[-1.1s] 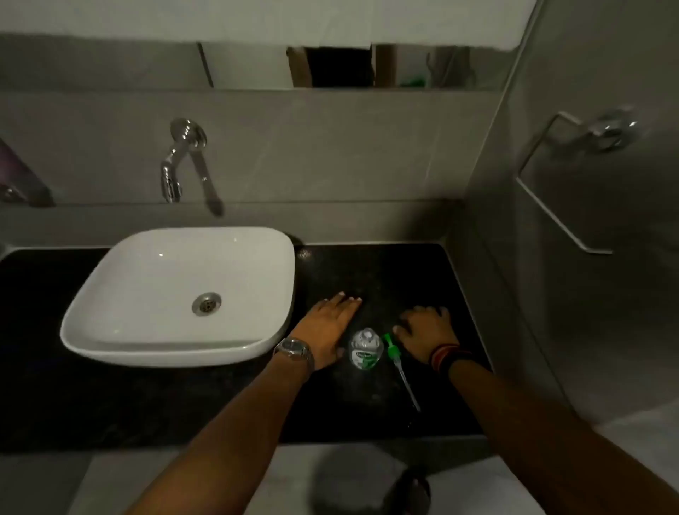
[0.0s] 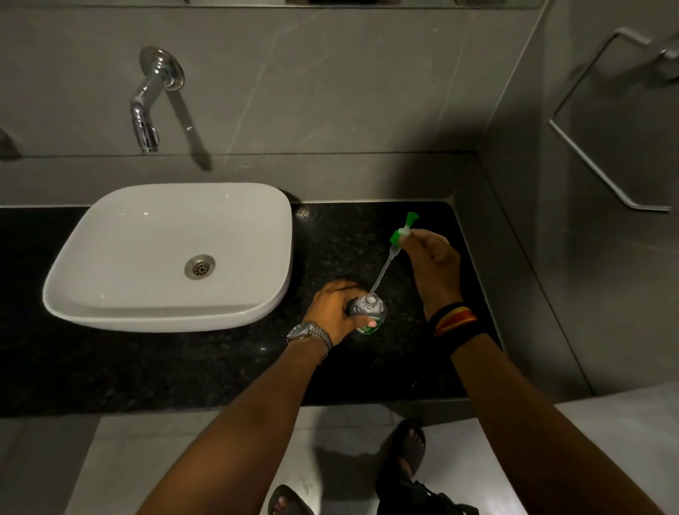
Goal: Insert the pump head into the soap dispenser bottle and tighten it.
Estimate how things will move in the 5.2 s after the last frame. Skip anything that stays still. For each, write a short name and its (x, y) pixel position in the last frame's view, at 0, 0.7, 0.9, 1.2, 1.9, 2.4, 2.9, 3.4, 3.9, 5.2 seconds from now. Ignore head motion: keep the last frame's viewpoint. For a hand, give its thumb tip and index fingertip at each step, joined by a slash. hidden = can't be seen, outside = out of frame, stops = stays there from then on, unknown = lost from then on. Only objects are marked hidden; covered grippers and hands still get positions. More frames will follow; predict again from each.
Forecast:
green pump head with tube: (399, 239) (378, 284) (371, 286) (370, 293) stops
right hand: (402, 238)/(402, 236) (375, 298)/(384, 287) (369, 302)/(377, 288) (365, 306)/(380, 298) (364, 305)/(379, 297) (359, 305)/(380, 289) (365, 310)/(375, 297) stops

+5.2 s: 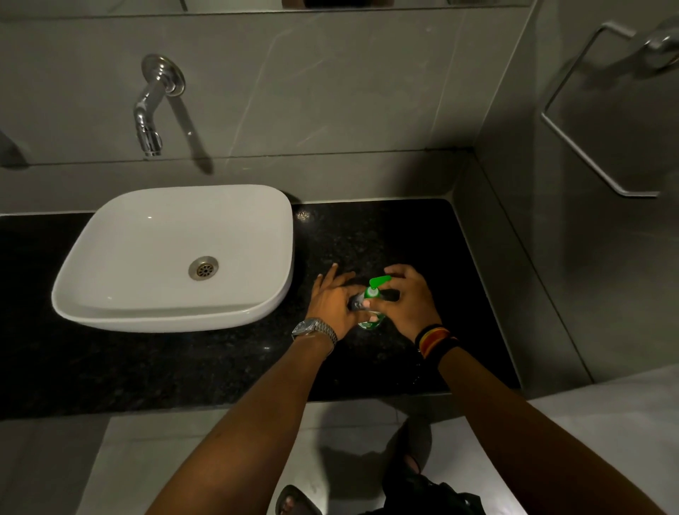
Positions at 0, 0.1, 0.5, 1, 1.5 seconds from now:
right hand: (365, 304)/(375, 290) (366, 306)/(372, 290) (366, 303)/(378, 294) (383, 282)/(389, 290) (382, 289)/(385, 303)

